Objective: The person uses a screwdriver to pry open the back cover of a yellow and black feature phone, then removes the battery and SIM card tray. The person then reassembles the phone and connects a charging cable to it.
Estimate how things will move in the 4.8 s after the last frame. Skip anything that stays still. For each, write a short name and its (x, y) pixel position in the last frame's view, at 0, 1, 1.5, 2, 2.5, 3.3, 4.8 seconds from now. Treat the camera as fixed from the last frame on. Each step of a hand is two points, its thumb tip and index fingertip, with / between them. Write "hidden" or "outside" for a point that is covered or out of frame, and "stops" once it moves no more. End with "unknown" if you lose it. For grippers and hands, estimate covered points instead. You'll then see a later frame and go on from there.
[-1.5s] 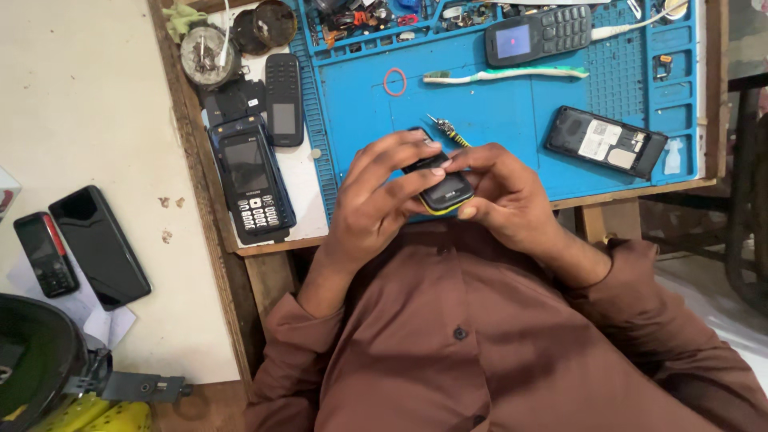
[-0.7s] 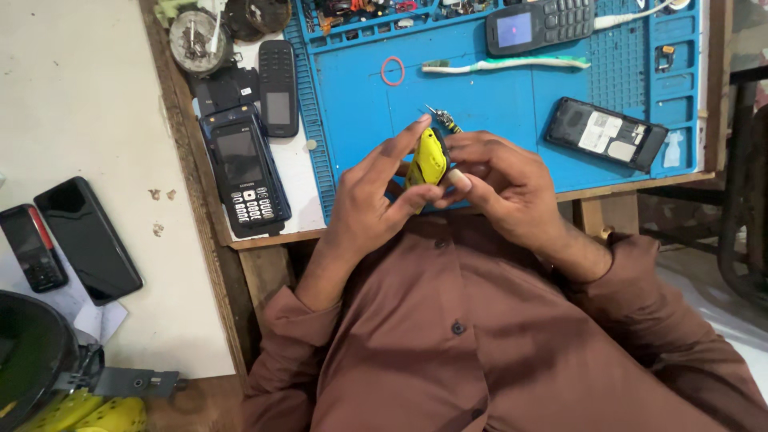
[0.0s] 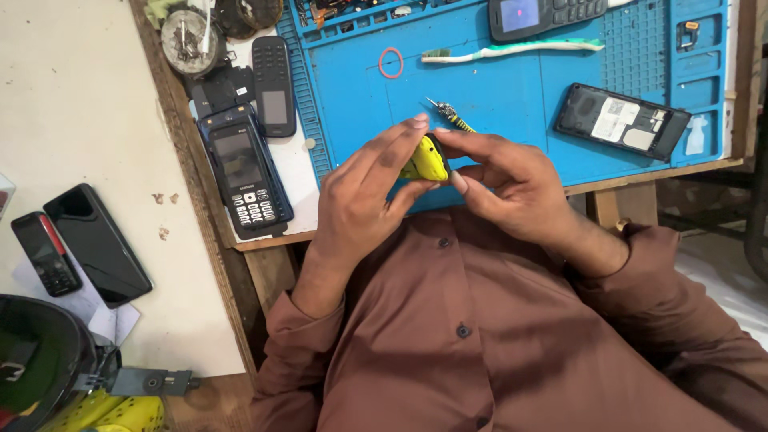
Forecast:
yellow and black feature phone: (426, 162) (434, 158) (439, 161) (444, 168) (444, 167) (422, 158) (404, 161)
left hand: (432, 182)/(420, 119) (436, 169)/(425, 116) (450, 176)/(435, 114) (449, 180)/(441, 119) (443, 178)/(437, 123) (432, 168)/(411, 109) (372, 120)/(397, 110)
right hand: (458, 182)/(446, 135) (457, 181)/(452, 131) (461, 180)/(458, 129) (459, 189)/(458, 136) (456, 188)/(455, 135) (445, 190)/(446, 128) (436, 208)/(425, 188)

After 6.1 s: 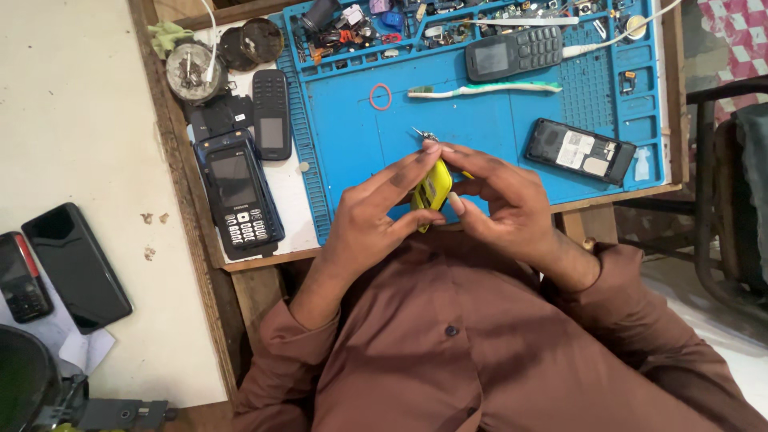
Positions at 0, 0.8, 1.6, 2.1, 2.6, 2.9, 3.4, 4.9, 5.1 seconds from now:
left hand: (442, 220)/(435, 148) (445, 211)/(430, 140) (441, 207)/(432, 142) (437, 211)/(433, 145) (435, 211)/(433, 149) (433, 212)/(433, 149) (437, 204)/(433, 143) (418, 186)/(438, 161) (420, 187)/(441, 163)

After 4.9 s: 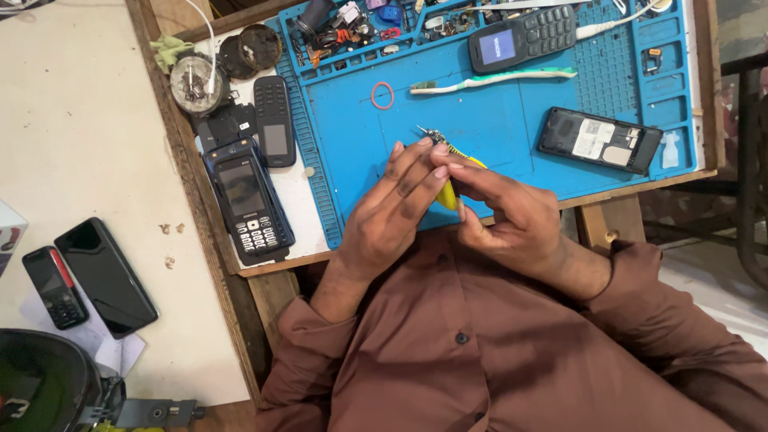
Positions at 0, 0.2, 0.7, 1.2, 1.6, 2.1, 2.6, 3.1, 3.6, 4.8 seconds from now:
yellow and black feature phone: (446, 191) (447, 191) (444, 188) (424, 172) (416, 169) (407, 165) (405, 164) (405, 164) (392, 161) (401, 161)
left hand: (424, 188)/(441, 165) (426, 189)/(443, 167) (427, 190)/(432, 164) (426, 186)/(383, 131) (404, 173)/(390, 128) (412, 173)/(391, 121) (413, 177)/(391, 123) (414, 177)/(387, 122) (394, 163)/(368, 118) (400, 163)/(377, 120)
right hand: (460, 201)/(455, 160) (459, 202)/(454, 161) (460, 199)/(456, 163) (453, 202)/(458, 185) (440, 208)/(442, 202) (437, 207)/(425, 200) (440, 214)/(425, 204) (439, 215)/(427, 205) (438, 203)/(430, 202) (444, 200)/(434, 177)

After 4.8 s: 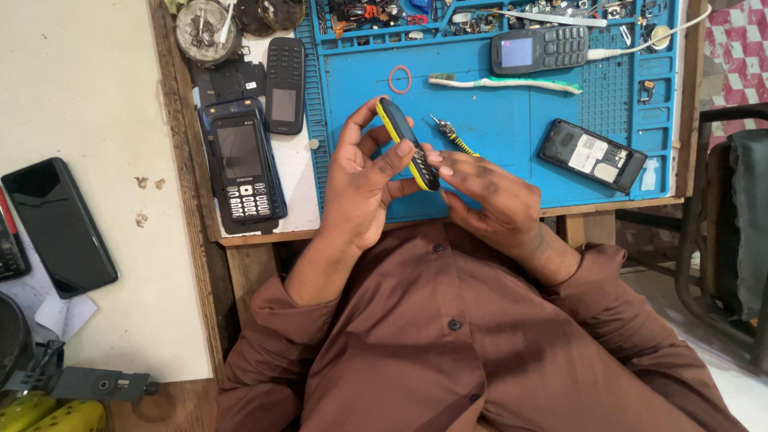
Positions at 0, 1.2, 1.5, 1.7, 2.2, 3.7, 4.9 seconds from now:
yellow and black feature phone: (408, 144) (406, 143) (406, 146) (407, 149) (410, 151) (451, 184) (466, 177)
left hand: (408, 145)/(385, 101) (422, 153)/(387, 99) (412, 150)/(387, 104) (408, 147)/(393, 108) (415, 151)/(397, 110) (451, 212)/(463, 157) (457, 190)/(469, 153)
right hand: (443, 189)/(443, 161) (445, 190)/(430, 174) (440, 195)/(430, 174) (440, 198)/(429, 178) (442, 192)/(428, 177) (452, 215)/(462, 152) (479, 193)/(469, 145)

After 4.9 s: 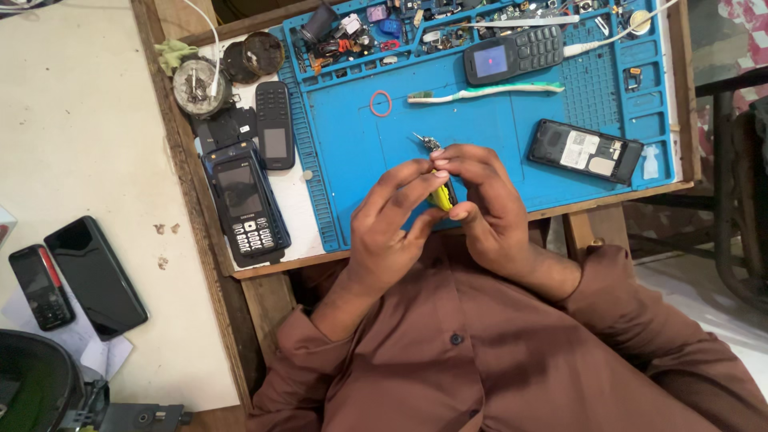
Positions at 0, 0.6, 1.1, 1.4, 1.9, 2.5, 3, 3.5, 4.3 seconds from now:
yellow and black feature phone: (443, 194) (447, 193) (448, 191) (446, 191) (443, 189) (414, 176) (419, 187) (422, 183) (418, 171)
left hand: (441, 206)/(440, 172) (444, 201)/(443, 173) (445, 199)/(443, 169) (446, 201)/(442, 167) (440, 201)/(439, 165) (423, 190)/(399, 143) (426, 194)/(405, 148) (429, 198)/(412, 148) (425, 184)/(413, 127)
right hand: (454, 210)/(442, 164) (463, 201)/(444, 160) (462, 195)/(447, 155) (460, 193)/(445, 154) (456, 187)/(445, 151) (414, 213)/(429, 145) (432, 196)/(423, 155) (427, 189)/(421, 148) (434, 160)/(416, 121)

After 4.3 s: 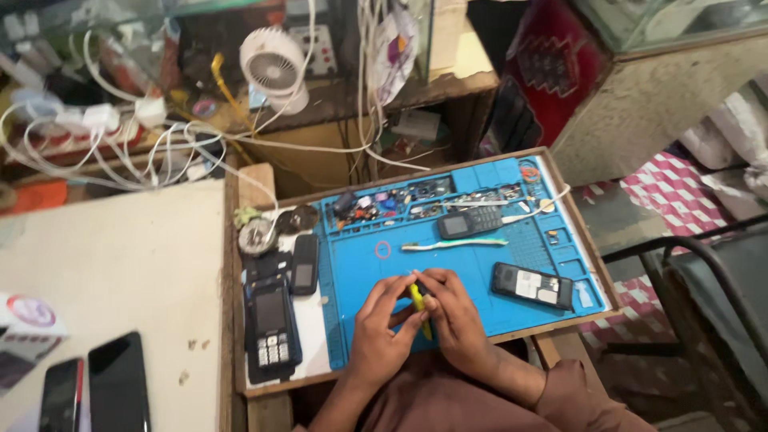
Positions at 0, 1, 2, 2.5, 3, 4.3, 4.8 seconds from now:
yellow and black feature phone: (421, 305) (415, 302) (380, 290) (362, 297) (388, 297) hidden hidden
left hand: (426, 313)/(417, 275) (414, 312)/(395, 276) (330, 268)/(312, 243) (134, 164)/(115, 151) (80, 80)/(59, 57) (80, 54)/(90, 60) (81, 55)/(89, 62)
right hand: (431, 299)/(419, 275) (429, 306)/(421, 277) (383, 306)/(373, 271) (369, 314)/(359, 284) (392, 310)/(391, 286) unknown

